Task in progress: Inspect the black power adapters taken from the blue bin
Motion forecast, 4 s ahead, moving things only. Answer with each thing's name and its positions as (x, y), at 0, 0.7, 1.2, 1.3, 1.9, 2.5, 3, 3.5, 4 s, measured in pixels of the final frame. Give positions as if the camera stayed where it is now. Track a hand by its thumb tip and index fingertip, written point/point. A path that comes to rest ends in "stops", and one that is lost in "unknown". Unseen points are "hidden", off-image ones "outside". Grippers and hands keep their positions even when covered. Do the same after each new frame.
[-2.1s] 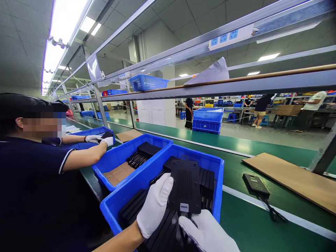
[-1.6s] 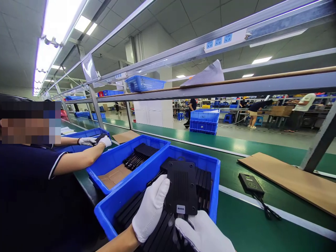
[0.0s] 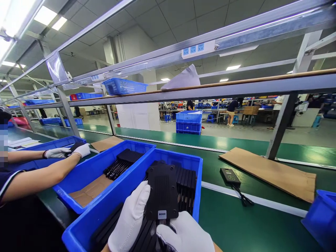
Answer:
right hand: (164, 223)/(162, 225) (164, 224)/(162, 223) (164, 223)/(163, 223) (164, 223)/(163, 222) (163, 228)/(163, 226) (162, 228)/(162, 227) (162, 227)/(162, 226) (163, 224)/(162, 228) (163, 225)/(163, 233)

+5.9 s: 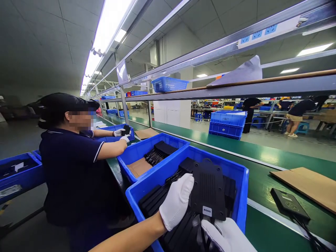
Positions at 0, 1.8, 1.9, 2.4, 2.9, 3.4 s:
black power adapter with cables: (208, 190) (209, 188) (208, 188) (216, 184) outside hidden
left hand: (192, 179)/(201, 184) (191, 177)/(200, 187) (191, 177)/(200, 186) (232, 211)/(212, 176) unknown

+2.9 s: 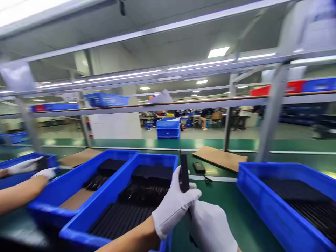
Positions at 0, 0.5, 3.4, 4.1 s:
black power adapter with cables: (184, 176) (293, 232) hidden hidden
left hand: (198, 186)/(188, 167) outside/(302, 230) (125, 194)/(122, 191) (132, 194)/(130, 189)

